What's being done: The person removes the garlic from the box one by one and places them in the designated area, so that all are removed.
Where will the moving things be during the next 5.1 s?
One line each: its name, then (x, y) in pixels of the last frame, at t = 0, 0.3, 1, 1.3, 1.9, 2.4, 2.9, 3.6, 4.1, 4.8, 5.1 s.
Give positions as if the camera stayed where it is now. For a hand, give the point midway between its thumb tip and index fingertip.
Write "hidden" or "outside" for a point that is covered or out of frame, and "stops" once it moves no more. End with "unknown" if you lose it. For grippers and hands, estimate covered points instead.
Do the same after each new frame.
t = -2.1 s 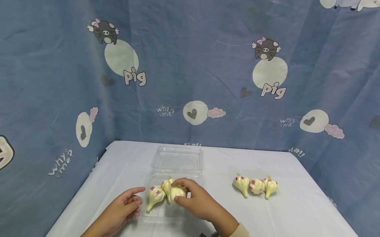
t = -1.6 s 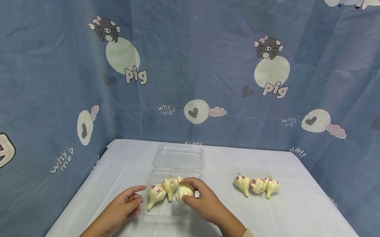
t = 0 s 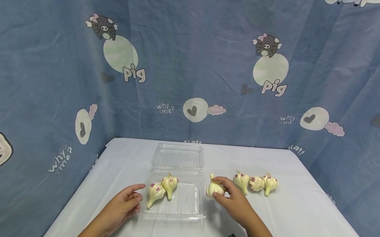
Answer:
white garlic bulb with purple streaks: (216, 190) (218, 191) (223, 196) (225, 198) (230, 203) (233, 204) (238, 205) (244, 203) (247, 199) (245, 196) (245, 196)
right hand: (206, 186) (209, 187) (213, 193) (215, 194) (220, 197) (223, 199) (228, 199) (235, 199) (238, 195) (239, 193) (239, 192)

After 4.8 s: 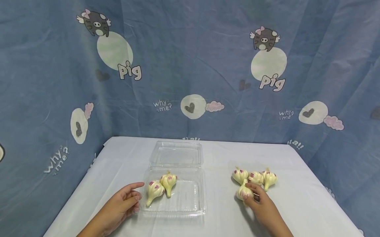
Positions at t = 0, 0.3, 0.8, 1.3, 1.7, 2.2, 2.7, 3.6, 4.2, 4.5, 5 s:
right hand: (238, 189) (238, 188) (239, 188) (248, 183) (238, 183) (215, 185) (196, 188) (178, 186) (169, 189) (165, 190) (160, 190)

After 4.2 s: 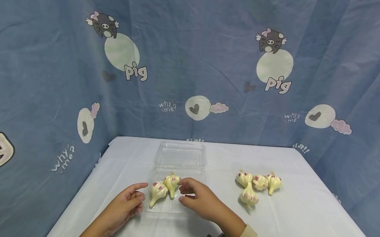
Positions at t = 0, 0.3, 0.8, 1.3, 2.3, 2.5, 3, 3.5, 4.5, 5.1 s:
right hand: (173, 190) (169, 190) (164, 191) (157, 191) (153, 191) stops

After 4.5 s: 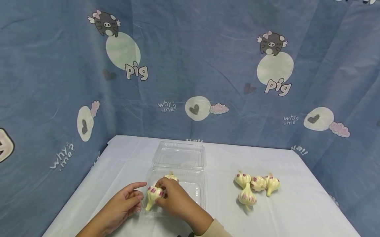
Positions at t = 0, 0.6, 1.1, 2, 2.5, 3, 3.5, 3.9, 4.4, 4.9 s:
white garlic bulb with purple patches: (154, 195) (155, 195) (155, 195) (159, 192) (165, 188) (169, 187) (175, 187) (181, 184) (189, 183) (198, 183)
right hand: (150, 194) (151, 193) (151, 192) (156, 188) (163, 184) (166, 184) (173, 182) (179, 180) (186, 179) (194, 180)

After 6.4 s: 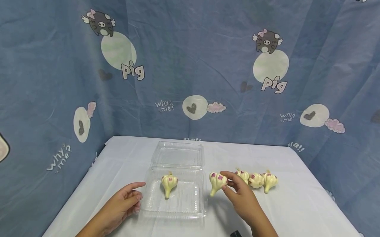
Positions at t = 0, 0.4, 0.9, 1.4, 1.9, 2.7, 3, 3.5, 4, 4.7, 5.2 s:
white garlic bulb with purple patches: (217, 181) (221, 182) (227, 182) (231, 183) (237, 185) (247, 186) (251, 187) (257, 187) (264, 190) (264, 195) (262, 196)
right hand: (214, 178) (218, 179) (224, 179) (228, 179) (234, 182) (244, 181) (247, 182) (254, 184) (260, 187) (260, 190) (256, 191)

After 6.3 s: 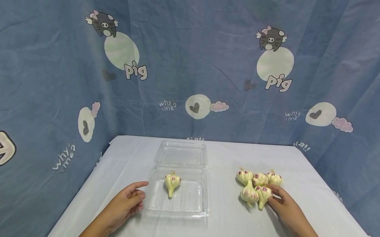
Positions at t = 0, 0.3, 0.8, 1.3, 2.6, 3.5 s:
right hand: (259, 189) (260, 190) (262, 190) (266, 186) (216, 196) (198, 192)

